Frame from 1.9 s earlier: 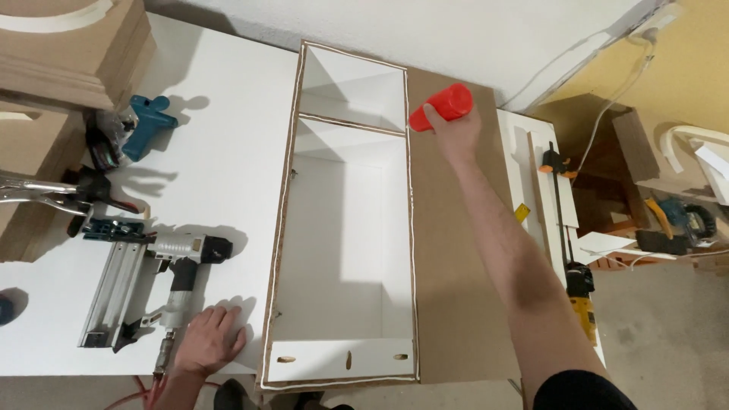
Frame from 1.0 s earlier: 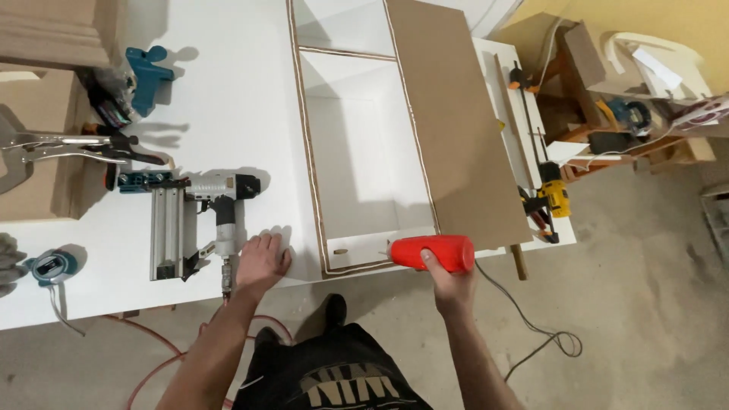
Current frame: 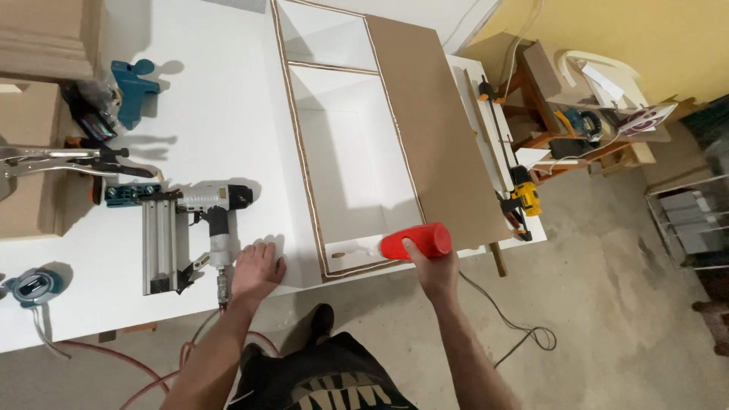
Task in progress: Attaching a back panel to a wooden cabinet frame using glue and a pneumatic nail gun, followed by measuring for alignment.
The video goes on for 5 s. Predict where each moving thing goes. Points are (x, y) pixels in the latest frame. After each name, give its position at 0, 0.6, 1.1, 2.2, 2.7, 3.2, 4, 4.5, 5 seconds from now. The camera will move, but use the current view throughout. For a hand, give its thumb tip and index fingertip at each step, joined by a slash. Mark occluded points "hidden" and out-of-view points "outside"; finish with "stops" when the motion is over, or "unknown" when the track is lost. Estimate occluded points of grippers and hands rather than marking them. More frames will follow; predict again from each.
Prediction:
red glue bottle: (415, 243) (448, 241) (477, 253) (63, 288) (92, 282) (118, 276) stops
left hand: (282, 258)/(272, 250) (283, 258)/(272, 253) (281, 264)/(271, 252) (94, 272)/(48, 276) unknown
right hand: (407, 244)/(427, 234) (441, 237)/(455, 235) (490, 241)/(487, 247) (396, 356)/(409, 373) (429, 334)/(422, 335) (482, 244)/(475, 232) (504, 299)/(497, 293) (540, 331)/(533, 336) (568, 332)/(567, 334)

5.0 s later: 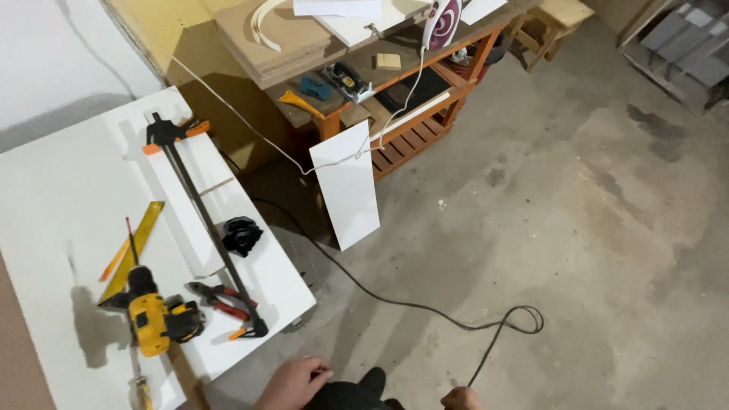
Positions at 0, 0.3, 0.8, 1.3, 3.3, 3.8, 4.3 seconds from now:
brown and white back panel: (346, 184) (346, 184) (346, 184) (348, 156) outside hidden hidden
left hand: (332, 374)/(326, 380) (381, 273)/(374, 281) (368, 170)/(366, 160) (378, 155)/(379, 152) outside outside outside
right hand: (444, 401)/(445, 404) (459, 309)/(455, 321) (436, 194)/(437, 200) (392, 144)/(379, 128) outside outside outside

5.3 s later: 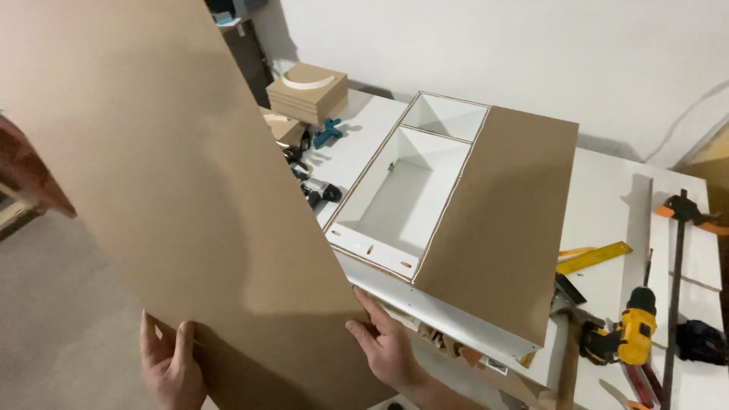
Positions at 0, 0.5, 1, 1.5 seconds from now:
brown and white back panel: (182, 216) (348, 192) (383, 177) (390, 172)
left hand: (186, 323)/(152, 304) (298, 198)/(298, 181) (345, 154)/(342, 146) (358, 148)/(355, 142)
right hand: (352, 325)/(358, 289) (394, 266)/(408, 252) (400, 291)/(402, 289) (391, 277)/(411, 266)

